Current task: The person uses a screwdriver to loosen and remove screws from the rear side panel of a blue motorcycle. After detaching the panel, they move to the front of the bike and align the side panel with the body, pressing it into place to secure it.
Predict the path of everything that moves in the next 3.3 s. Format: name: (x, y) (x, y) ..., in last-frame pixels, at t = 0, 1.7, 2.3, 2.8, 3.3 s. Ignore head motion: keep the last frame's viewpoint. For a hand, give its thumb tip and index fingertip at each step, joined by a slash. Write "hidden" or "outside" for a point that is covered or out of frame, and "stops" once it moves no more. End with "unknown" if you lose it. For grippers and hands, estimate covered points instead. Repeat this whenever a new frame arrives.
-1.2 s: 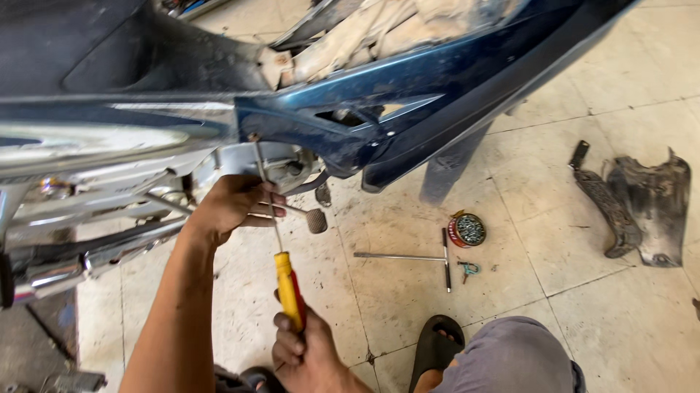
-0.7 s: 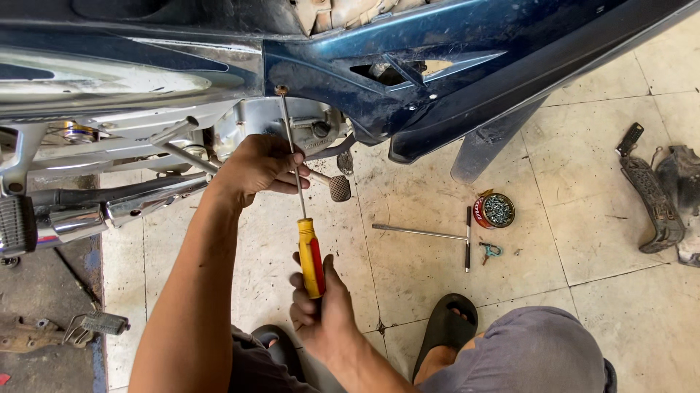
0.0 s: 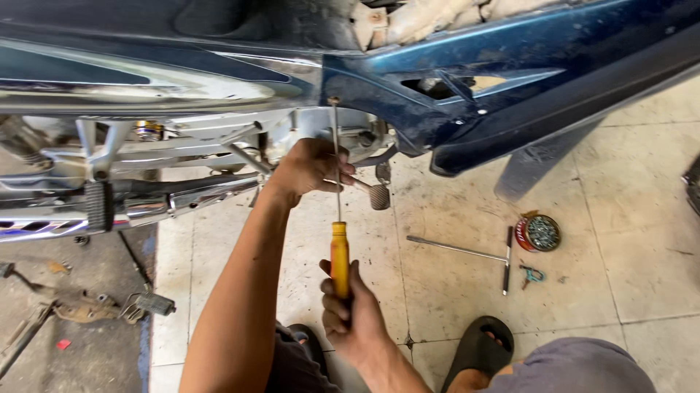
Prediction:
left hand: (347, 177)/(347, 166) (375, 171)/(379, 171) (367, 190)/(349, 198) (358, 179)/(353, 179) (351, 169)/(341, 149)

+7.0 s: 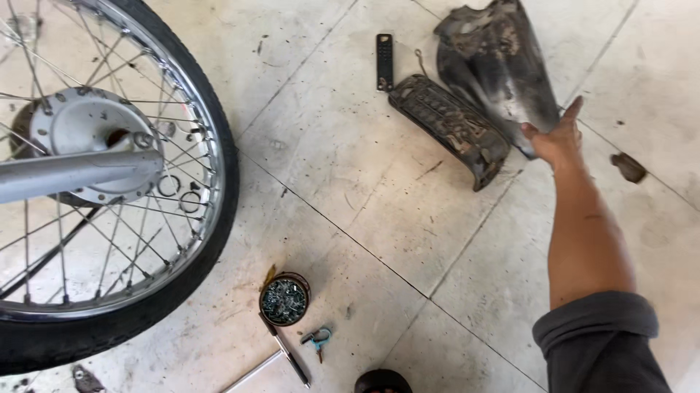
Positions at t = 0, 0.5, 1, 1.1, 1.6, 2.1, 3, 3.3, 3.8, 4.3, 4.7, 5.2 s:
dusty gray plastic cover panel: (498, 71) (493, 176) outside hidden hidden hidden hidden hidden hidden hidden hidden hidden
black ribbed rack plate: (451, 128) (413, 179) (308, 309) stops
right hand: (524, 132)/(585, 99) (471, 230)/(482, 242) (495, 358)/(489, 387) outside outside unknown

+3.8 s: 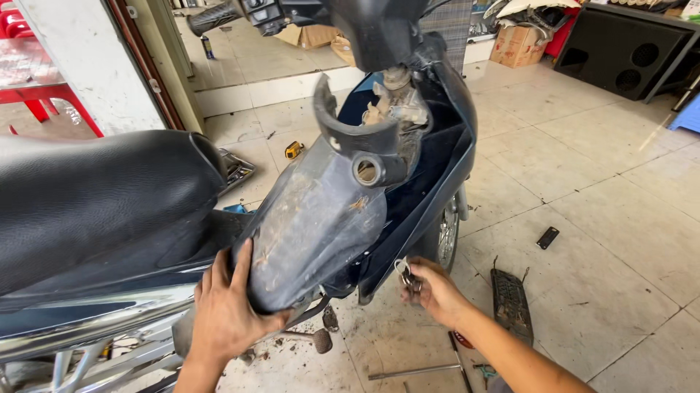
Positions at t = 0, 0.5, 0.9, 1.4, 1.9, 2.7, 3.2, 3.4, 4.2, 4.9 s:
dusty gray plastic cover panel: (319, 213) (336, 178) (342, 172) (353, 168) (349, 171) (326, 177) (346, 167) (346, 164) (348, 168) (355, 170)
bunch of keys: (408, 279) (447, 300) (430, 314) hidden hidden hidden hidden hidden hidden hidden
left hand: (294, 319)/(247, 244) (304, 256)/(280, 193) (306, 241)/(290, 182) (322, 236)/(306, 178) (303, 248)/(294, 195) (285, 239)/(278, 191) (304, 241)/(294, 188) (304, 242)/(294, 191) (306, 239)/(298, 192) (313, 234)/(302, 192)
right hand: (409, 276)/(407, 276) (437, 305)/(437, 304) (419, 332)/(417, 330) unknown

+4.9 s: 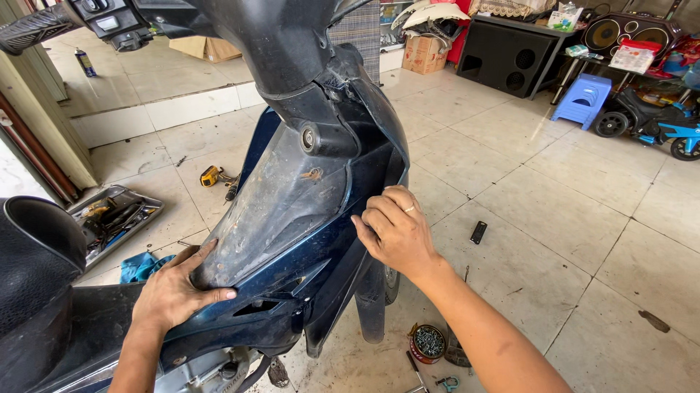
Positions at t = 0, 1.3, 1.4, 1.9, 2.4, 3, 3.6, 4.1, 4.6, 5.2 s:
dusty gray plastic cover panel: (279, 207) (288, 204) (287, 205) (289, 203) (287, 203) (287, 194) (276, 211) stops
left hand: (235, 299)/(214, 244) (312, 133)/(286, 102) (312, 137)/(289, 101) (305, 145)/(281, 96) (308, 140)/(286, 100) (333, 127)/(268, 107) (314, 242)/(277, 200) (303, 238)/(267, 192) (233, 305)/(217, 244) (239, 295)/(221, 246)
right hand: (353, 219)/(369, 228) (413, 155)/(406, 135) (412, 156)/(405, 135) (411, 158)/(405, 136) (409, 156)/(404, 134) (415, 155)/(403, 142) (412, 169)/(407, 150) (412, 172)/(410, 155) (410, 176)/(396, 162) (410, 185)/(390, 171)

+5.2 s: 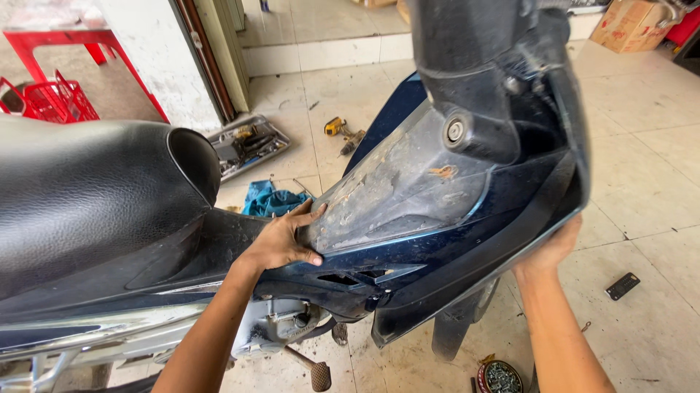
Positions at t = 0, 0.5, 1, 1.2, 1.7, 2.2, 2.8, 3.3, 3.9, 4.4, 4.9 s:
dusty gray plastic cover panel: (394, 191) (395, 199) (412, 191) (404, 190) (404, 193) (406, 191) (413, 189) (414, 190) (411, 192) (414, 195) (410, 190)
left hand: (330, 266)/(328, 211) (461, 184)/(413, 138) (467, 227)/(410, 127) (461, 223)/(408, 125) (478, 219)/(411, 132) (489, 176)/(417, 115) (517, 166)/(428, 102) (527, 158)/(431, 105) (508, 160)/(426, 113) (514, 167)/(445, 117) (483, 180)/(449, 124)
right hand: (571, 217)/(546, 188) (589, 206)/(589, 182) (578, 208)/(531, 199) (584, 196)/(533, 187) (595, 193)/(534, 193) (596, 193)/(539, 204) (582, 197)/(532, 199) (577, 199)/(528, 199) (578, 184)/(526, 180) (585, 180)/(538, 189) (591, 180)/(538, 189)

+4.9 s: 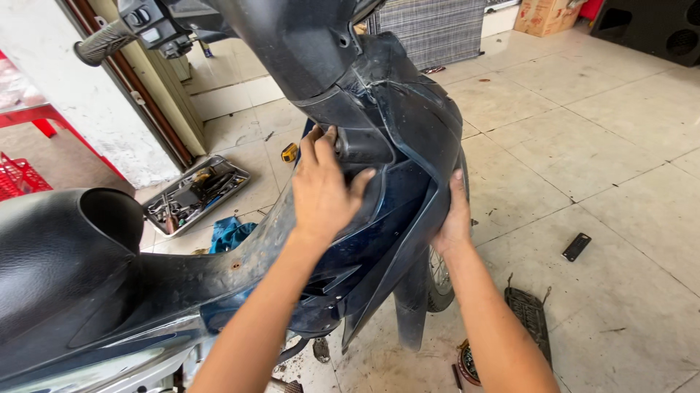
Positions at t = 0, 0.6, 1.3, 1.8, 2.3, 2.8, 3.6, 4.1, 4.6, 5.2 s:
left hand: (374, 180)/(331, 139) (306, 138)/(309, 153) (304, 153)/(301, 162) (313, 246)/(285, 185) (248, 302)/(251, 240) (370, 222)/(307, 154) (379, 215)/(318, 159) (383, 178)/(321, 137) (384, 176)/(321, 136) (392, 161)/(337, 136)
right hand: (459, 164)/(429, 178) (460, 166)/(432, 170) (462, 164)/(431, 166) (464, 168)/(434, 165) (463, 169)/(440, 163) (463, 165)/(432, 177) (467, 172)/(424, 180) stops

